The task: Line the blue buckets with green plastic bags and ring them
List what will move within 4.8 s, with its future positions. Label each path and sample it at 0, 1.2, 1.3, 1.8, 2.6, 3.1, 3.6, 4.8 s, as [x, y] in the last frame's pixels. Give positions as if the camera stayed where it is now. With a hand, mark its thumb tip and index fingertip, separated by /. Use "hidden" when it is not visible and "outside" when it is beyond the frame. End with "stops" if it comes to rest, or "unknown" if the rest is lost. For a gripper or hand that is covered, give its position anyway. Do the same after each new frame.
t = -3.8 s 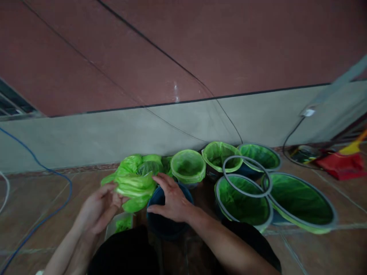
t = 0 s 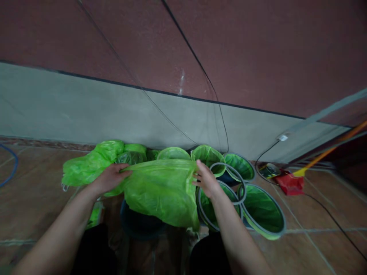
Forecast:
green plastic bag: [162, 189] [163, 181] [162, 181] [167, 195] [170, 175] [170, 168] [195, 184] [156, 165]
left hand: [134, 172]/[134, 175] [115, 151]/[115, 159] [116, 151]/[116, 159] [126, 165]/[127, 160] [115, 160]/[113, 162] [145, 168]/[143, 152] [147, 167]/[151, 165] [119, 157]/[111, 149]
right hand: [196, 161]/[195, 164] [209, 166]/[210, 164] [207, 166]/[208, 163] [213, 165]/[216, 163] [211, 163]/[213, 164] [177, 171]/[177, 174] [169, 184]/[165, 171] [188, 177]/[183, 167]

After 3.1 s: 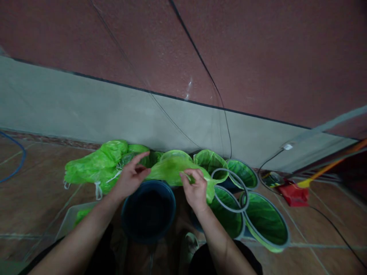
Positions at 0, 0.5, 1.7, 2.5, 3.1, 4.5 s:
green plastic bag: [175, 171] [199, 188] [161, 167] [208, 187] [205, 182] [180, 212]
left hand: [151, 169]/[149, 154] [153, 169]/[156, 167] [126, 157]/[119, 148] [168, 172]/[172, 166] [166, 172]/[171, 170] [164, 191]/[173, 184]
right hand: [182, 174]/[181, 177] [173, 187]/[170, 174] [192, 181]/[188, 170] [178, 183]/[175, 171] [178, 181]/[173, 178] [162, 200]/[154, 188]

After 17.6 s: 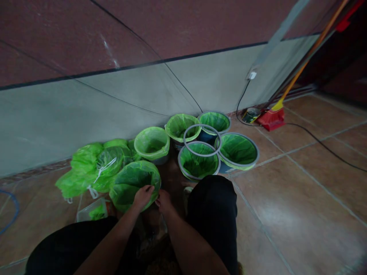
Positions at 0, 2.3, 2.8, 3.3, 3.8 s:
green plastic bag: [134, 186] [139, 177] [138, 180] [133, 192] [136, 193]
blue bucket: [135, 192] [141, 183] [141, 186] [135, 197] [139, 198]
left hand: [154, 189]/[155, 193] [147, 204]/[151, 192] [139, 204]/[144, 204] [130, 205]/[136, 197] [146, 208]/[150, 210]
right hand: [157, 191]/[157, 193] [167, 181]/[164, 182] unknown

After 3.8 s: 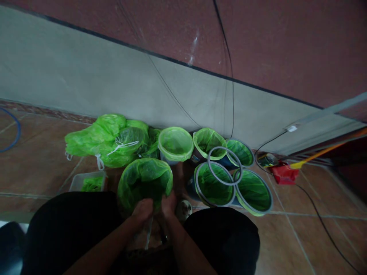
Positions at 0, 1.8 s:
green plastic bag: [145, 184] [142, 171]
blue bucket: [146, 190] [143, 178]
left hand: [150, 206]/[152, 209] [166, 161]/[164, 166]
right hand: [165, 195]/[166, 192] [167, 176]/[166, 173]

